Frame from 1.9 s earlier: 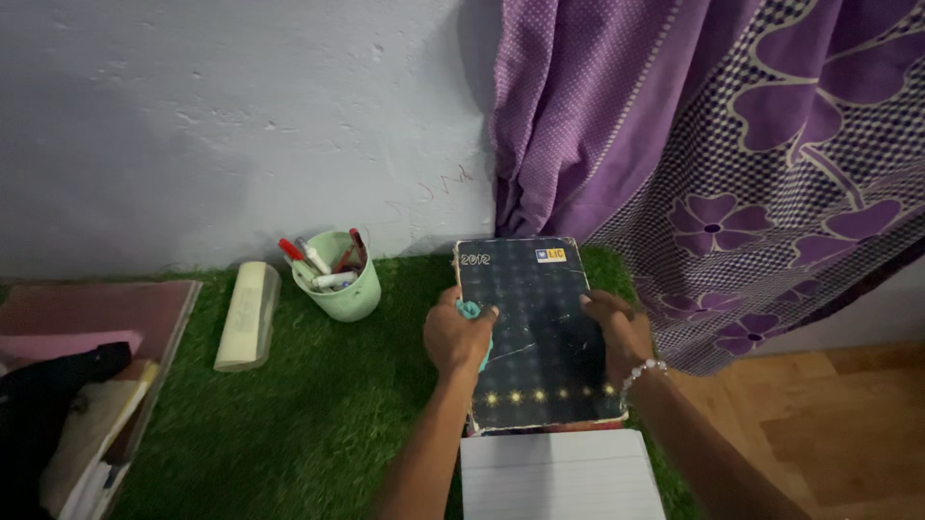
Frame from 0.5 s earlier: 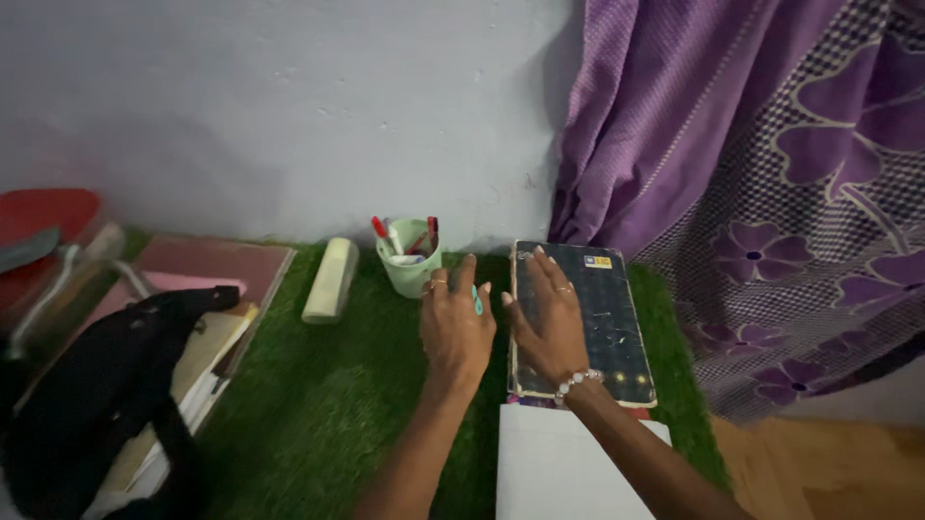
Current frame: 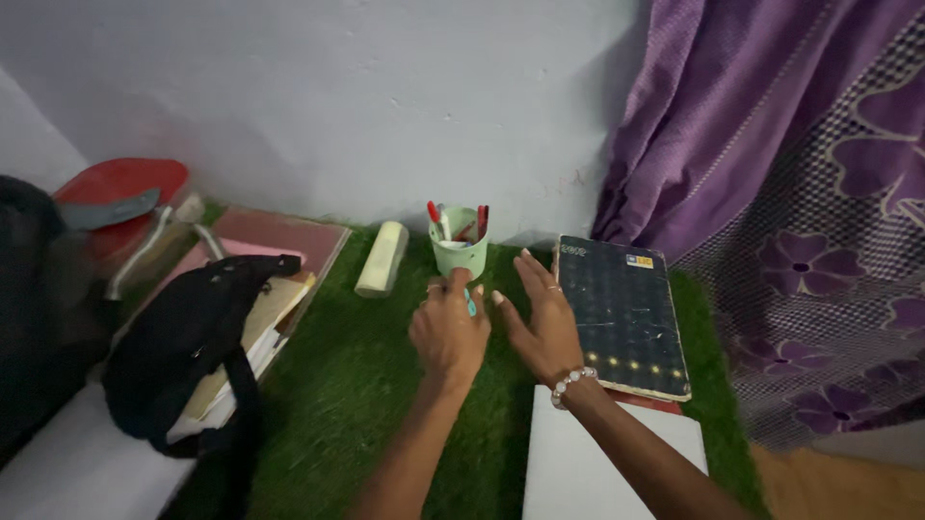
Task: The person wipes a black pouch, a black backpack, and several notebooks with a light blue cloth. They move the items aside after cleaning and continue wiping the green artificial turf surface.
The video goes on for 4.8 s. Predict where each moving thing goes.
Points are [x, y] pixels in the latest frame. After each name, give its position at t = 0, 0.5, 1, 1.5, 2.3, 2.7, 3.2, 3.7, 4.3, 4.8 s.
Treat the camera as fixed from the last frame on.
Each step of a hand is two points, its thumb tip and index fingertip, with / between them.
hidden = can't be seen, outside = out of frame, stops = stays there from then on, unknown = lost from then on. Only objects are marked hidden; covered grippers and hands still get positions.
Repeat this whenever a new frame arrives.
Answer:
light blue cloth: [471, 305] [371, 317] [230, 328] [168, 322] [168, 335] [177, 383] [174, 368] [220, 363] [306, 402] [317, 423]
black zippered pouch: [185, 341] [185, 341] [203, 343] [239, 345] [278, 360] [280, 367] [282, 372] [332, 362] [398, 368] [405, 376]
left hand: [480, 290]/[467, 277] [385, 307]/[365, 296] [247, 328]/[213, 313] [185, 320]/[154, 306] [165, 334]/[141, 317] [192, 335]/[152, 319] [181, 334]/[134, 318] [228, 325]/[191, 325] [315, 370]/[271, 350] [326, 392]/[280, 372]
right hand: [498, 298]/[520, 259] [409, 317]/[428, 273] [296, 348]/[323, 311] [225, 361]/[256, 326] [211, 367]/[253, 344] [217, 366]/[257, 358] [210, 362]/[255, 355] [268, 334]/[294, 332] [363, 365]/[411, 358] [367, 383]/[408, 371]

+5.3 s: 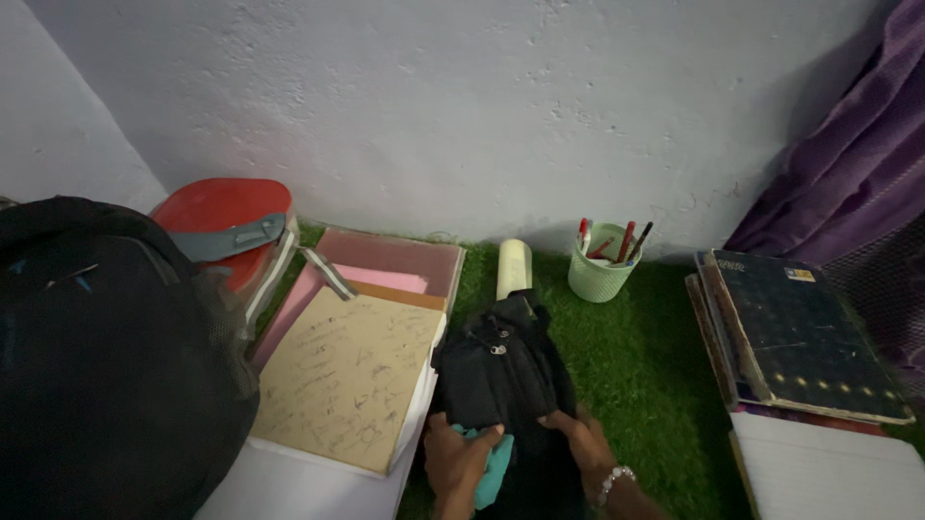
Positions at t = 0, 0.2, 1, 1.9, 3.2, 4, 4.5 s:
light blue cloth: [493, 465] [489, 468] [484, 469] [487, 469] [500, 477] [501, 483] [504, 484]
black zippered pouch: [509, 397] [508, 394] [518, 390] [518, 407] [526, 410] stops
left hand: [501, 429]/[441, 421] [493, 434]/[439, 417] [490, 446]/[455, 412] [495, 444]/[454, 414] [504, 447]/[457, 438] [501, 460]/[475, 449] [501, 460]/[466, 445]
right hand: [546, 414]/[557, 416] [536, 390]/[551, 382] [534, 350]/[541, 301] [542, 391]/[562, 392] [545, 432]/[570, 442] [550, 435]/[574, 452] [550, 436]/[569, 442]

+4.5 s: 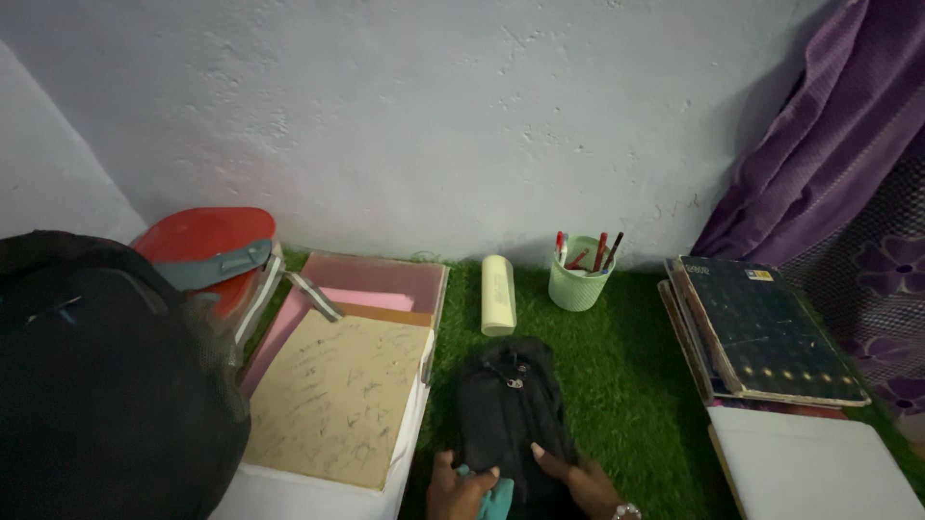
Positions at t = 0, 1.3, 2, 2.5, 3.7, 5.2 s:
light blue cloth: [494, 497] [474, 484] [474, 462] [459, 452] [485, 488] [390, 458]
black zippered pouch: [515, 423] [506, 407] [508, 402] [521, 372] [524, 398] [437, 385]
left hand: [490, 473]/[455, 461] [482, 436]/[457, 424] [478, 411]/[434, 399] [442, 393]/[449, 388] [437, 387]/[442, 388] [366, 347]/[394, 352]
right hand: [536, 445]/[555, 451] [533, 410]/[548, 417] [538, 389]/[555, 392] [558, 357]/[566, 356] [567, 368]/[540, 381] [474, 350]/[457, 365]

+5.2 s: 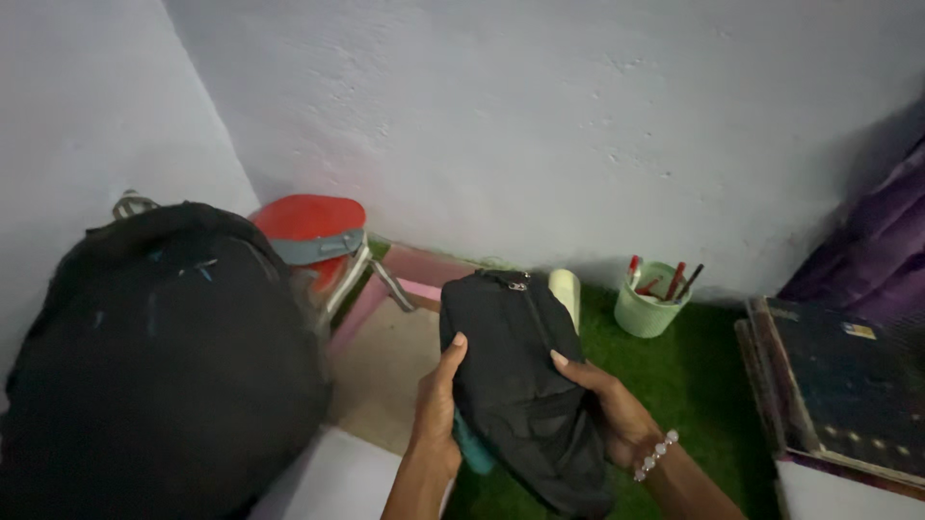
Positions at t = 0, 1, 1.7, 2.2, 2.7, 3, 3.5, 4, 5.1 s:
light blue cloth: [471, 445] [405, 361] [350, 316] [314, 284] [271, 259] [256, 266] [261, 272] [259, 287] [212, 295]
black zippered pouch: [520, 383] [459, 315] [403, 273] [367, 242] [326, 217] [308, 225] [305, 237] [310, 248] [323, 248]
black backpack: [171, 364] [171, 364] [171, 364] [171, 364] [171, 364] [171, 364] [171, 364] [171, 364] [98, 319]
left hand: [460, 337]/[478, 345] [412, 281]/[421, 294] [359, 244]/[366, 256] [317, 210]/[328, 224] [291, 201]/[284, 191] [271, 208]/[264, 202] [269, 215]/[256, 210] [269, 214]/[251, 227] [216, 246]/[193, 276]
right hand: [561, 355]/[537, 366] [490, 289]/[480, 299] [425, 249]/[412, 263] [385, 216]/[381, 231] [333, 184]/[338, 195] [315, 189]/[319, 200] [315, 202]/[324, 214] [315, 221]/[325, 231] [346, 216]/[347, 232]

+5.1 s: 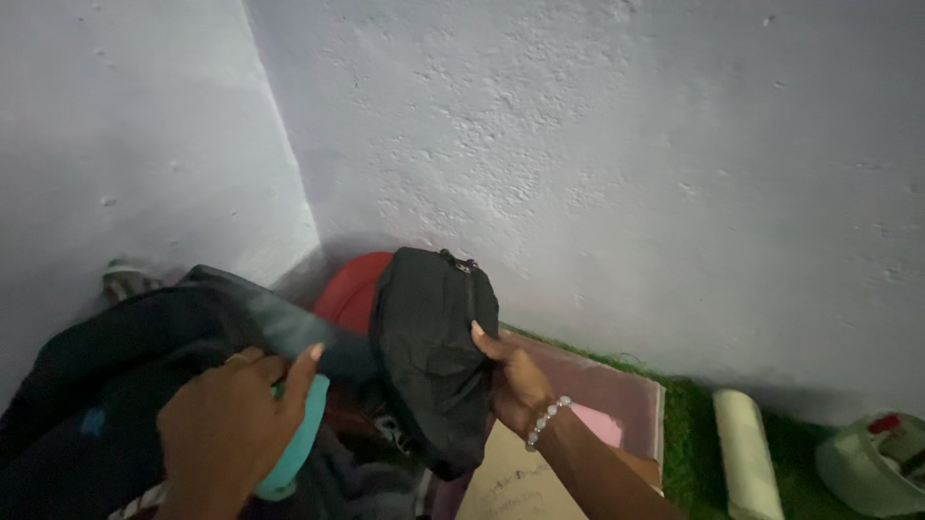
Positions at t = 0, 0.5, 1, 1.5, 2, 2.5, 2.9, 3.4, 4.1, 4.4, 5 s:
light blue cloth: [295, 438] [237, 480] [132, 504] [260, 464] [363, 436] [377, 463] [365, 466] [370, 434] [338, 420] stops
black zippered pouch: [435, 355] [475, 373] [475, 368] [480, 356] [482, 351] [476, 352] [446, 333] [397, 268] [398, 331] [399, 336] [391, 329]
black backpack: [137, 397] [82, 398] [91, 417] [110, 405] [160, 437] stops
left hand: [308, 363]/[271, 401] [222, 405]/[183, 427] [192, 406]/[162, 422] [241, 413]/[222, 414] [379, 367]/[387, 349] [406, 440]/[387, 418] [401, 439]/[373, 438] [353, 359]/[367, 370] [346, 312]/[339, 310] [364, 332]/[357, 332] [339, 329]/[313, 332]
right hand: [477, 322]/[461, 327] [518, 350]/[494, 347] [526, 340]/[500, 345] [538, 332]/[516, 336] [539, 325]/[511, 328] [535, 328]/[505, 328] [508, 304]/[472, 306] [468, 253]/[439, 238] [429, 303]/[424, 292] [425, 314]/[427, 305] [404, 351]/[412, 324]

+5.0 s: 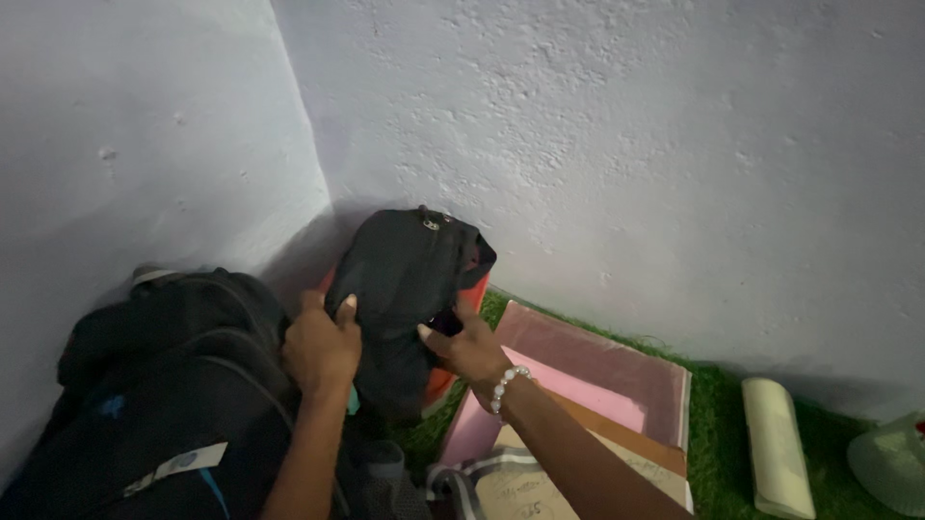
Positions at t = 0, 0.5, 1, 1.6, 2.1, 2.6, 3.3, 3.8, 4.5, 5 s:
light blue cloth: [351, 400] hidden hidden [329, 349] [285, 410] [296, 476] outside outside [200, 464] [187, 417]
black zippered pouch: [406, 303] [401, 301] [395, 298] [395, 305] [403, 303] [384, 309] stops
left hand: [352, 302]/[324, 304] [369, 309]/[340, 310] [399, 341]/[365, 299] [356, 318]/[335, 324] [227, 351]/[195, 379] [280, 464]/[213, 402] outside/[127, 507] outside [241, 488]/[237, 468] [203, 451]/[194, 405]
right hand: [419, 327]/[428, 299] [408, 335]/[433, 298] [415, 352]/[439, 306] [419, 370]/[440, 326] [435, 372]/[436, 333] [373, 423]/[393, 384] outside/[281, 478] outside/[270, 505] outside/[287, 498] outside/[292, 502]

